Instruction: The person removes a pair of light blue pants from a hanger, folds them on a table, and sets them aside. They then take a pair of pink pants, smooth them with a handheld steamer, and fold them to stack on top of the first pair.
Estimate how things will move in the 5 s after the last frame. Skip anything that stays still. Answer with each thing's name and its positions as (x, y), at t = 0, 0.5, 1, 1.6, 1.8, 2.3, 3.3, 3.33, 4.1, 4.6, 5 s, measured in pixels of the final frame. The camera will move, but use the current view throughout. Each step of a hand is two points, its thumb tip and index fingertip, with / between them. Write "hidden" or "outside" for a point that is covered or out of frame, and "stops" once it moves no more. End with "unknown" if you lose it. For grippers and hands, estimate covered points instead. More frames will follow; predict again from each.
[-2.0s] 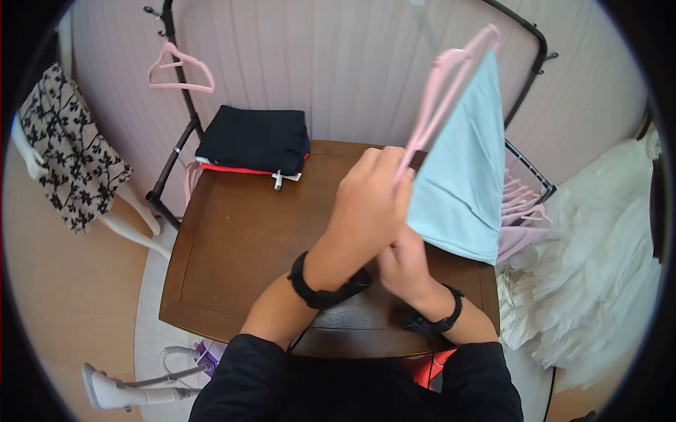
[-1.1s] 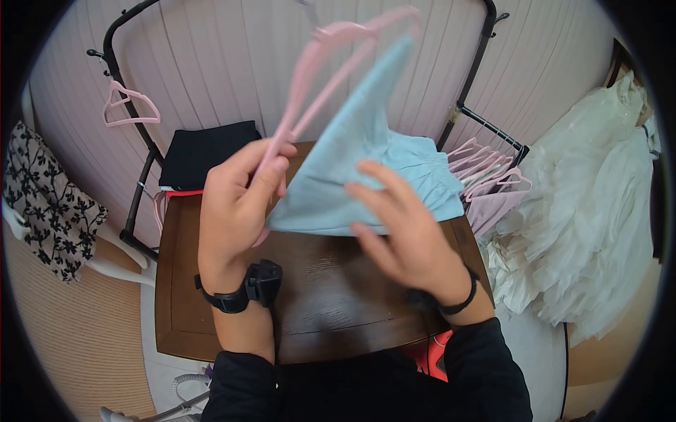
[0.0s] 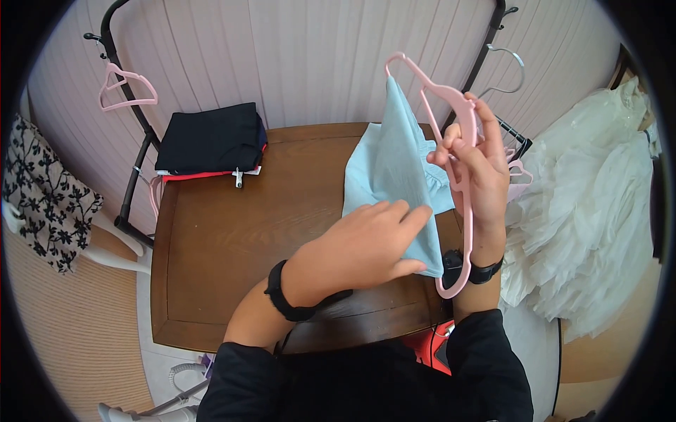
light blue pants: (396, 169) (400, 171) (415, 175) (355, 154) (353, 163) (427, 213) (395, 206) (392, 205) (393, 214) (395, 240) (375, 198)
pink plastic hanger: (438, 142) (470, 147) (461, 141) (455, 139) (464, 141) (447, 148) (417, 159) (418, 159) (428, 165) (405, 158) (408, 153)
left hand: (423, 272)/(430, 217) (415, 257)/(442, 238) (376, 177)/(392, 169) (176, 134)/(182, 106) (151, 131)/(156, 112) (402, 252)/(417, 194) (333, 161)/(338, 152) (329, 155)/(333, 147) (348, 209)/(357, 186) (392, 212)/(394, 191) (332, 138)/(321, 145)
right hand: (456, 136)/(462, 97) (503, 129)/(505, 99) (474, 125)/(479, 97) (472, 126)/(471, 99) (481, 125)/(480, 99) (460, 132)/(455, 104) (431, 140)/(421, 116) (432, 140)/(423, 115) (427, 138)/(422, 116) (415, 145)/(403, 123) (427, 134)/(421, 114)

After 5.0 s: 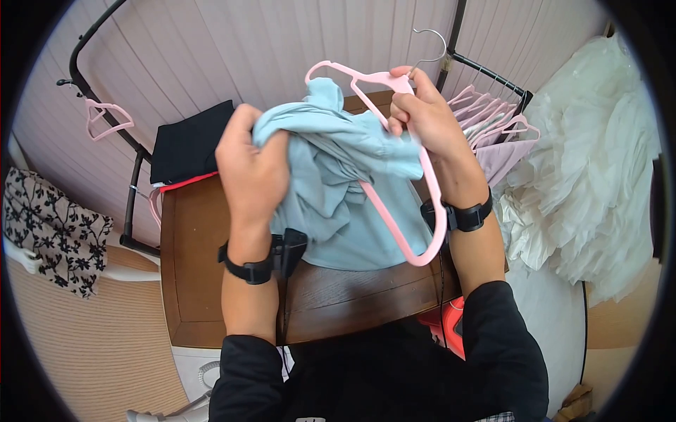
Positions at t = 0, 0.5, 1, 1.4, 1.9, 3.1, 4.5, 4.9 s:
light blue pants: (333, 179) (318, 164) (331, 196) (342, 200) stops
pink plastic hanger: (380, 121) (404, 128) (428, 109) (403, 127) (320, 185) (226, 187) (104, 99) (94, 121)
left hand: (280, 124)/(270, 133) (217, 113)/(224, 128) (266, 156)/(261, 163) (398, 219)/(376, 173) (312, 169)/(289, 110) (79, 198)/(83, 186) (59, 249)/(56, 228) (61, 248)/(63, 232)
right hand: (397, 97)/(388, 77) (410, 92)/(401, 73) (453, 77)/(443, 52) (391, 102)/(389, 57) (337, 215)/(334, 200) (282, 221)/(282, 225) (76, 105)/(85, 110) (76, 167)/(87, 159)

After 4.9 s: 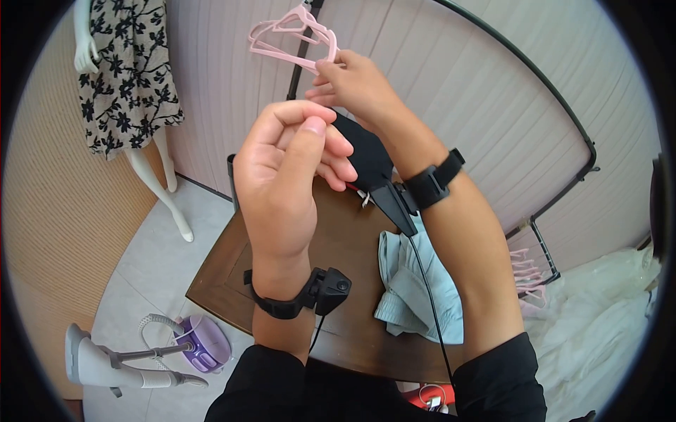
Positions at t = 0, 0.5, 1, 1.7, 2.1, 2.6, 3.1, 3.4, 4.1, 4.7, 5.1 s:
light blue pants: (417, 287) (417, 287) (417, 287) (415, 277) (410, 278) (423, 274) (421, 275) (386, 263) (359, 274) (370, 321) (364, 327)
pink plastic hanger: (294, 34) (310, 49) (310, 49) (310, 49) (310, 49) (310, 49) (310, 49) (310, 49) (310, 49) hidden hidden
left hand: (305, 118)/(328, 111) (332, 125)/(353, 132) (460, 321)/(477, 286) (423, 310)/(450, 273) (407, 292)/(410, 274) (440, 339)/(464, 318) (422, 306)/(439, 281) (336, 219)/(330, 194) (121, 249)/(115, 225) (104, 257)/(100, 236) (105, 223)/(107, 206)
right hand: (319, 62)/(318, 68) (500, 252)/(494, 250) (491, 276)/(487, 276) (460, 297)/(457, 288) (456, 303)/(456, 289) (456, 314)/(455, 296) (452, 315)/(452, 294) (453, 312)/(451, 295) (480, 314)/(487, 296) (523, 339)/(525, 325) (548, 320)/(548, 310)

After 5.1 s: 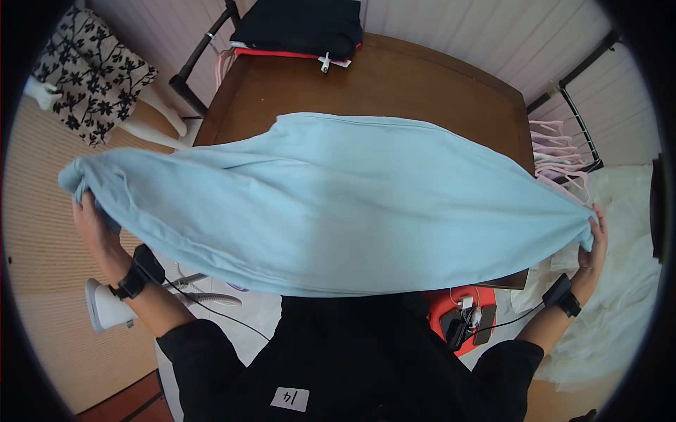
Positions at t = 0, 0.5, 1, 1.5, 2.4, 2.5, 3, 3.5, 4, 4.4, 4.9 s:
light blue pants: (338, 206) (317, 110) (312, 149) (328, 166) (331, 181) (333, 180) (320, 199) (356, 162) stops
left hand: (87, 186)/(87, 174) (82, 101)/(90, 99) (109, 121)/(116, 107) (139, 163)/(135, 148) (170, 185)/(169, 171) (167, 178)/(169, 169) (196, 205)/(191, 189) (235, 207)/(227, 194) (229, 199)/(224, 184) (237, 208)/(218, 180) (232, 204)/(220, 189)
right hand: (591, 219)/(591, 204) (642, 191)/(639, 186) (641, 188)/(639, 179) (613, 207)/(612, 197) (560, 183)/(561, 171) (537, 164)/(538, 147) (262, 165)/(253, 147) (247, 171)/(240, 156) (238, 176)/(233, 161) (237, 165)/(234, 151) (232, 165)/(237, 154)

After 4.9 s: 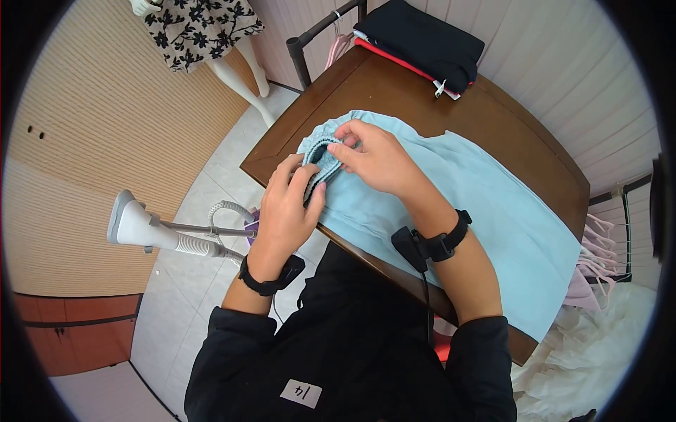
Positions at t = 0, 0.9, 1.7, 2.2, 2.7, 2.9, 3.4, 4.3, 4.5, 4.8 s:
light blue pants: (449, 195) (400, 199) (421, 212) (416, 217) (430, 185) (441, 174) (427, 190) (403, 208) (416, 211) (488, 180)
left hand: (318, 185)/(314, 166) (234, 121)/(242, 117) (218, 130)/(227, 122) (226, 132)/(232, 118) (218, 62)/(225, 64) (211, 42)/(217, 44) (211, 76)/(218, 75) (228, 123)/(238, 121) (228, 114)/(238, 114) (219, 33)/(224, 32)
right hand: (333, 148)/(339, 140) (435, 260)/(430, 222) (539, 349)/(551, 324) (543, 322)/(548, 312) (592, 330)/(595, 320) (608, 330)/(612, 321) (589, 342)/(594, 333) (579, 349)/(583, 340) (587, 348)/(591, 339) (632, 302)/(636, 293)

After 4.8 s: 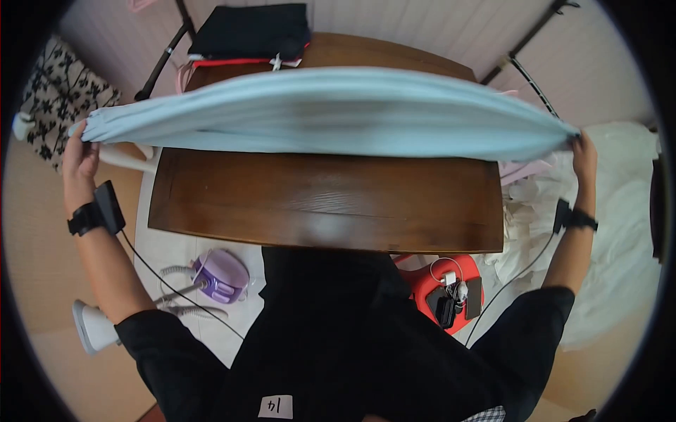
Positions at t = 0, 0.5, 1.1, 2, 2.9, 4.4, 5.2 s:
light blue pants: (333, 111) (375, 115) (372, 169) (388, 168) (328, 170) (338, 150) (352, 155)
left hand: (82, 122)/(86, 119) (94, 164)/(96, 153) (133, 207)/(129, 186) (136, 211)/(124, 189) (132, 201)/(141, 198) (268, 74)/(270, 68) (263, 83)/(265, 83)
right hand: (576, 138)/(576, 129) (570, 178)/(568, 164) (523, 209)/(519, 201) (532, 208)/(530, 200) (515, 206)/(512, 195) (448, 112)/(445, 100) (477, 118)/(470, 111)

